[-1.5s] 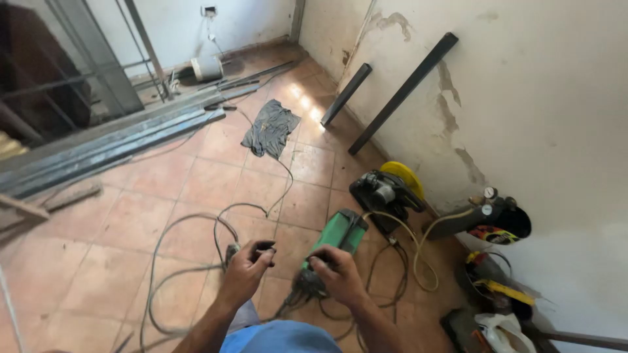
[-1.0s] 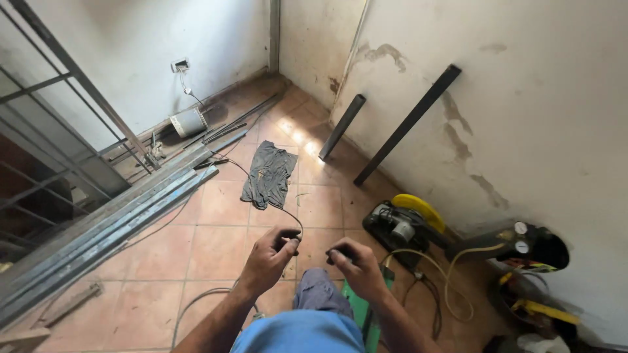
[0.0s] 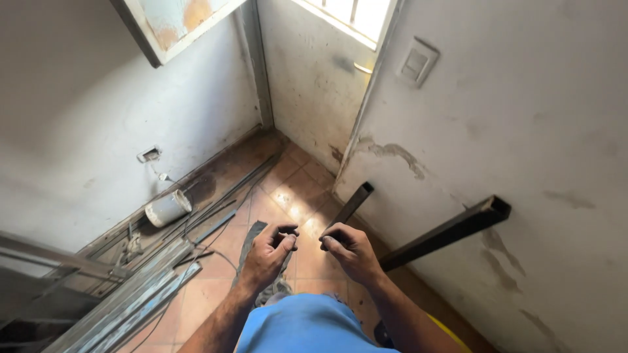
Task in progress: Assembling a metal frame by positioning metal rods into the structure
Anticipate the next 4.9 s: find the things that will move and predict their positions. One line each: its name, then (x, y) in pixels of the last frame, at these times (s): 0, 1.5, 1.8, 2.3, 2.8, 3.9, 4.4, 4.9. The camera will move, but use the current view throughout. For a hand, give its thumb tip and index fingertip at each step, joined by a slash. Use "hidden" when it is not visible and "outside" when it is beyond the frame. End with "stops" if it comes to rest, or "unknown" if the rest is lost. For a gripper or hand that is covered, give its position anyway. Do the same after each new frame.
left hand: (292, 236)/(298, 228) (275, 262)/(272, 252) outside outside outside unknown
right hand: (325, 239)/(322, 243) (353, 158)/(363, 102) outside outside outside unknown

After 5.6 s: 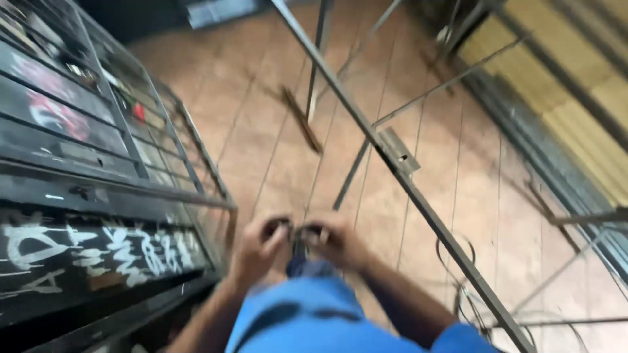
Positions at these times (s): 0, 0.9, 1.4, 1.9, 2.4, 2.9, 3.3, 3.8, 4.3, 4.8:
left hand: (287, 227)/(288, 217) (298, 2)/outside outside outside outside outside outside outside outside outside
right hand: (305, 237)/(299, 227) (280, 5)/(281, 0) outside outside outside outside outside outside outside outside/(336, 14)

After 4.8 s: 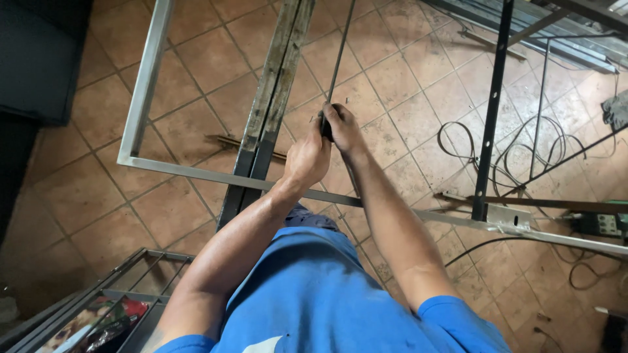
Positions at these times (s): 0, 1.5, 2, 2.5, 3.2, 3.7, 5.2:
perforated flat steel bar: (339, 59) (368, 75) (356, 99) (357, 96) (361, 86) (361, 86) (361, 93)
dark perforated flat steel bar: (496, 88) (496, 89) (497, 107) (499, 104) (495, 102) (496, 104) (500, 107)
left hand: (325, 140)/(322, 122) (348, 138)/(339, 127) (348, 131)/(342, 120) (350, 125)/(352, 117) (346, 134)/(345, 122) (346, 131)/(344, 120) (349, 127)/(353, 124)
right hand: (325, 102)/(322, 112) (483, 158)/(476, 154) (487, 161)/(481, 154) (488, 157)/(482, 150) (482, 158)/(477, 152) (483, 158)/(478, 151) (489, 161)/(483, 153)

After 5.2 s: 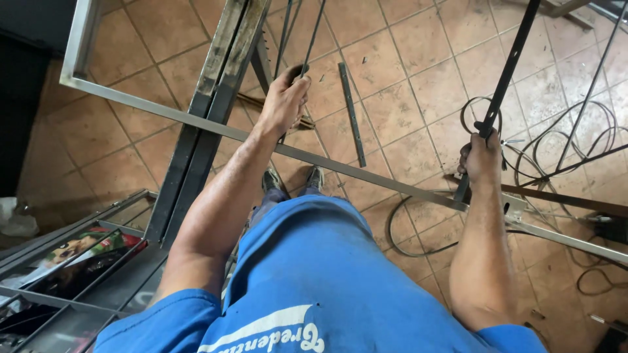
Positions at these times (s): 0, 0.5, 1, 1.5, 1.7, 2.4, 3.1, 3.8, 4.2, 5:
perforated flat steel bar: (315, 34) (321, 44) (334, 33) (349, 40) (360, 31) (319, 7) (226, 3) outside outside outside
dark perforated flat steel bar: (507, 74) (500, 78) (520, 71) (547, 96) (535, 92) (405, 57) (373, 40) outside outside (320, 8)
left hand: (306, 78)/(314, 75) (308, 77)/(304, 86) (307, 79)/(311, 72) (300, 78)/(305, 70) (302, 78)/(307, 75) (305, 76)/(309, 66) (237, 85)/(226, 67) (223, 71)/(203, 38) (278, 132)/(276, 111) (275, 131)/(271, 134)
right hand: (477, 137)/(473, 128) (475, 136)/(471, 128) (482, 138)/(480, 131) (516, 156)/(523, 145) (492, 168)/(513, 159) (399, 145)/(395, 127) (363, 122)/(358, 111) (307, 72)/(309, 71) (303, 66)/(305, 64) (299, 64)/(301, 62)

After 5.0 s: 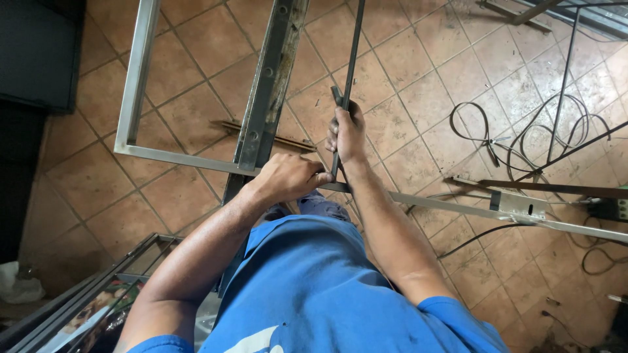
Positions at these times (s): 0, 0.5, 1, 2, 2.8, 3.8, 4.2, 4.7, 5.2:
dark perforated flat steel bar: (352, 59) (354, 54) (349, 77) (351, 77) stops
left hand: (332, 174)/(320, 175) (330, 172)/(321, 174) (327, 187)/(309, 177) (326, 195)/(306, 177) stops

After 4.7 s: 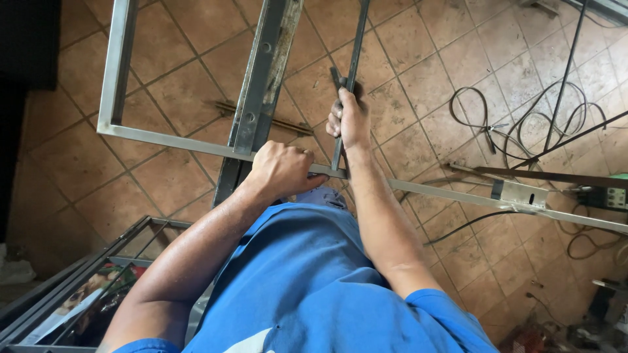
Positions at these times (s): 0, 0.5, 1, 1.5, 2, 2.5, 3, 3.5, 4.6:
right hand: (338, 90)/(339, 93) (341, 89)/(338, 85) (340, 90)/(335, 93) (339, 87)/(341, 92) (339, 86)/(341, 91) (337, 86)/(334, 111) (341, 87)/(341, 83) (344, 85)/(343, 90) (337, 89)/(342, 94)

